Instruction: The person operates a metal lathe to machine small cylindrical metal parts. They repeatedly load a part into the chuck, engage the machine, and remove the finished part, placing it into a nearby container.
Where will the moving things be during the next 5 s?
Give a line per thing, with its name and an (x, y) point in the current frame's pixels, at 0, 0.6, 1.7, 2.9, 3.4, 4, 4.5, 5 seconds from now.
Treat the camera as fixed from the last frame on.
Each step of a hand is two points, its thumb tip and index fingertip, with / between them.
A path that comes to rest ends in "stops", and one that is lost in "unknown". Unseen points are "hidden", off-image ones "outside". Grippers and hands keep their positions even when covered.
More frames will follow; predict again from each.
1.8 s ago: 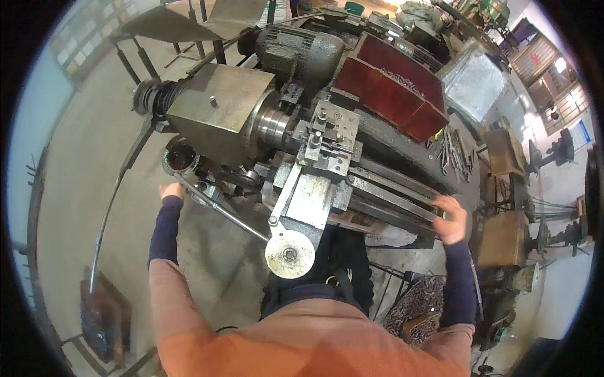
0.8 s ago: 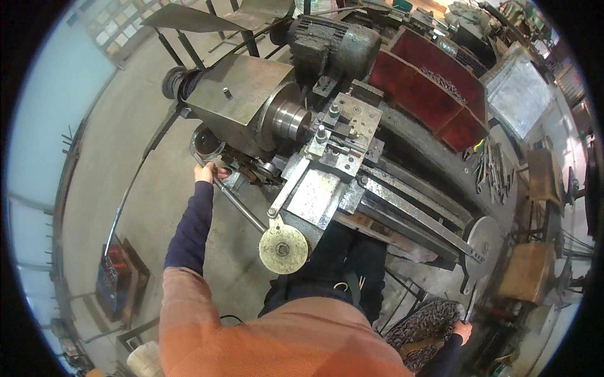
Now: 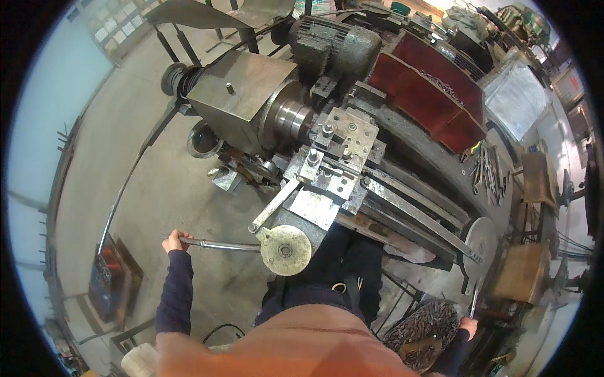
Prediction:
long steel collet lever: (135, 165) (135, 165) (135, 165) (163, 156) (147, 178) stops
steel carriage lever with large gray disc: (474, 303) (467, 304) (503, 293) stops
lathe carriage with steel tool block: (340, 154) (344, 149) (313, 158) stops
small cylindrical metal part: hidden hidden hidden (302, 120) (441, 83) hidden hidden hidden
small cylindrical metal part: hidden hidden hidden hidden hidden hidden (302, 164) (315, 125)
left hand: (177, 229)/(179, 231) (177, 217)/(179, 217) (227, 177)/(222, 178) (148, 212)/(145, 224) (188, 127)/(181, 114) (255, 111)/(257, 103) (296, 163)/(304, 156) (148, 206)/(141, 194)
right hand: (467, 319)/(470, 322) (457, 322)/(460, 327) (464, 299)/(472, 293) (304, 129)/(309, 123) (444, 92)/(442, 67) (394, 178)/(381, 148) (330, 193)/(306, 176) (322, 128)/(319, 124)

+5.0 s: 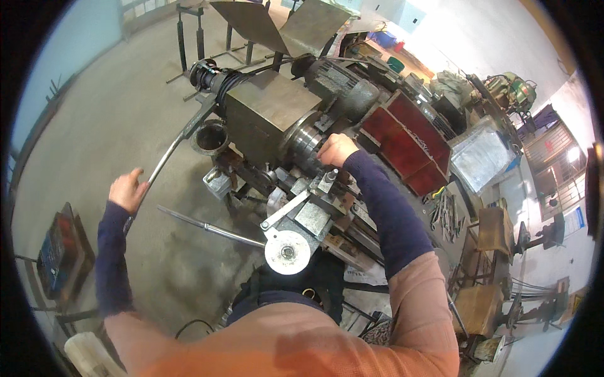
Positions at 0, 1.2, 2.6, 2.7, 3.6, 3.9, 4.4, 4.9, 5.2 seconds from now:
long steel collet lever: (166, 156) (143, 141) (148, 140) stops
steel carriage lever with large gray disc: (457, 316) (457, 316) (452, 310) (453, 314) (423, 321) (424, 320) (451, 316) stops
lathe carriage with steel tool block: (335, 188) (335, 188) (335, 188) (333, 182) (327, 185) (320, 181) (332, 181) (339, 180) (339, 180)
left hand: (145, 186)/(140, 172) (123, 159)/(125, 155) (167, 194)/(162, 188) (166, 199)/(161, 198) (148, 206)/(151, 204) (148, 208)/(151, 204) (199, 178)/(198, 171) (207, 181)/(204, 174) (211, 179)/(207, 173)
right hand: (325, 158)/(322, 154) (324, 158)/(316, 151) (443, 307)/(449, 299) (444, 310)/(449, 304) (415, 331)/(419, 331) (418, 329)/(424, 329) (445, 311)/(453, 309) (448, 306)/(453, 301) (428, 214)/(425, 196)

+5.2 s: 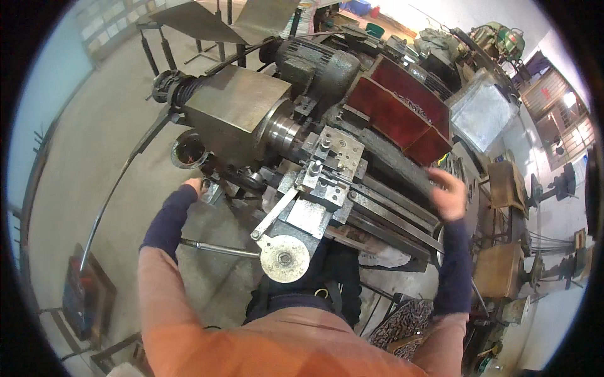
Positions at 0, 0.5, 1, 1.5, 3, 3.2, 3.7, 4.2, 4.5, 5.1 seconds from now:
long steel collet lever: (123, 172) (134, 180) (151, 185) (264, 237) stops
small cylindrical metal part: hidden (298, 142) (359, 180) (378, 246) (422, 347) hidden hidden hidden hidden hidden
left hand: (204, 188)/(200, 183) (122, 204)/(120, 213) (157, 225)/(148, 217) (255, 235)/(256, 223) (219, 217)/(221, 216) (216, 213)/(217, 212) (212, 209)/(212, 207) (216, 212)/(216, 211) stops
right hand: (436, 191)/(430, 171) (305, 144)/(306, 141) (377, 208)/(359, 191) (387, 281)/(372, 253) (422, 353)/(425, 346) (407, 352)/(414, 343) (407, 346)/(410, 340) (404, 349)/(408, 344) (405, 356)/(407, 350) (405, 348)/(408, 348)

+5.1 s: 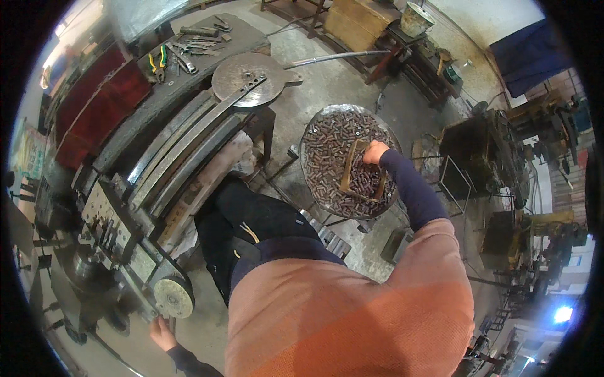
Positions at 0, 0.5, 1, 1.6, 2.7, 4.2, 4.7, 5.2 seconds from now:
long steel collet lever: (113, 352) (113, 352) (113, 352) (113, 352) (113, 352) outside outside outside
steel carriage lever with large gray disc: (338, 56) (338, 56) (338, 56) (338, 56) (338, 56) (338, 56) (338, 56) (323, 59)
lathe carriage with steel tool block: (109, 224) (109, 224) (109, 224) (109, 224) (109, 224) (109, 224) (109, 224) (123, 208)
small cylindrical metal part: (365, 159) (268, 162) (170, 254) (169, 262) (152, 287) (93, 245) hidden hidden
left hand: (158, 317)/(159, 314) (148, 319)/(141, 310) (169, 272)/(181, 262) (171, 270)/(179, 261) (151, 293)/(160, 284) outside (148, 319)/(145, 315) (176, 364)/(177, 364)
right hand: (366, 161)/(369, 155) (292, 176)/(275, 169) (201, 270)/(185, 252) (198, 275)/(175, 264) (176, 289)/(154, 294) (95, 243)/(94, 240) (199, 110)/(185, 107) (330, 64)/(329, 58)

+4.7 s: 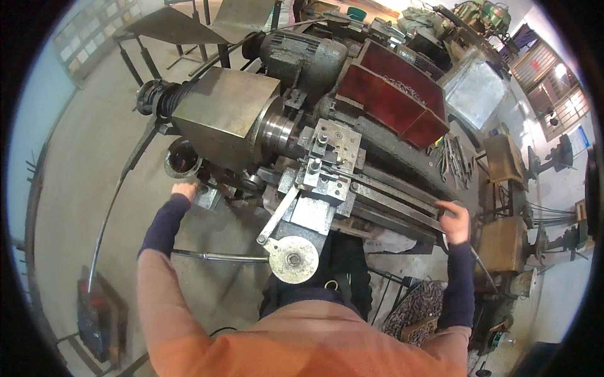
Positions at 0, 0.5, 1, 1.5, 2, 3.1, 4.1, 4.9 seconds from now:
steel cross-slide lever with brass-colored disc: (213, 256) (211, 255) (215, 260) (216, 256) (218, 252) (226, 218) (228, 213) (228, 213)
long steel collet lever: (121, 182) (121, 182) (121, 182) (121, 182) (121, 182) (121, 182) (121, 182) (124, 198)
steel carriage lever with large gray disc: (484, 270) (474, 257) (462, 277) (457, 278) (465, 272) (475, 266) (485, 275) (488, 271)
lathe carriage with steel tool block: (330, 160) (331, 162) (329, 162) (332, 160) (328, 158) (333, 149) stops
small metal switch handle: (193, 188) (200, 192) (200, 192) (200, 192) (200, 192) hidden (204, 195) hidden
left hand: (193, 192)/(195, 187) (156, 234)/(154, 233) (158, 250)/(160, 245) (157, 241)/(158, 235) (162, 230)/(159, 234) (187, 177)/(181, 173) (211, 197)/(207, 196) (119, 215)/(114, 225)
right hand: (444, 220)/(439, 205) (472, 263)/(475, 259) (458, 290)/(461, 291) (452, 295)/(454, 295) (463, 282)/(468, 284) (474, 267)/(478, 268) (467, 258)/(469, 249) (296, 154)/(297, 141)

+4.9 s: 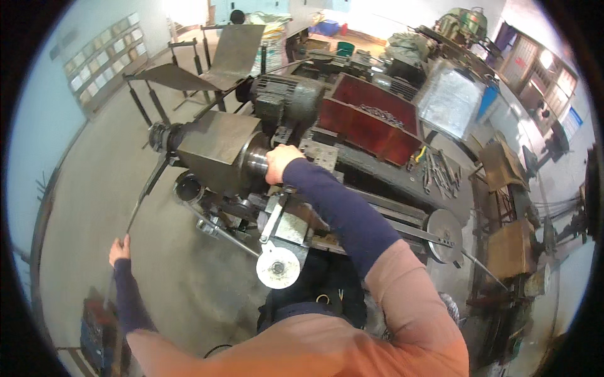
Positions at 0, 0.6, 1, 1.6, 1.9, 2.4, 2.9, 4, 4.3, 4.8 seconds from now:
long steel collet lever: (133, 215) (154, 215) (160, 229) (160, 229) (160, 229) (160, 229) (160, 229) (160, 229) (160, 229) (148, 233)
small cylindrical metal part: (268, 161) (367, 110) hidden hidden hidden hidden hidden hidden hidden hidden
small cylindrical metal part: hidden hidden hidden hidden (428, 344) (367, 263) (359, 257) (346, 253) (340, 246) (309, 206)
left hand: (126, 236)/(121, 245) (156, 246)/(144, 245) (215, 227)/(216, 216) (229, 222)/(230, 212) (231, 223)/(232, 214) (346, 264)/(350, 257) (344, 255)/(347, 260) (316, 245)/(315, 249) (271, 239)/(272, 240) (142, 262)/(135, 254)
right hand: (275, 178)/(277, 168) (369, 123)/(368, 118) (459, 234)/(459, 218) (422, 350)/(424, 345) (424, 349)/(427, 344) (371, 292)/(365, 268) (362, 290)/(355, 262) (348, 283)/(341, 261) (345, 271)/(335, 253) (328, 232)/(308, 214)

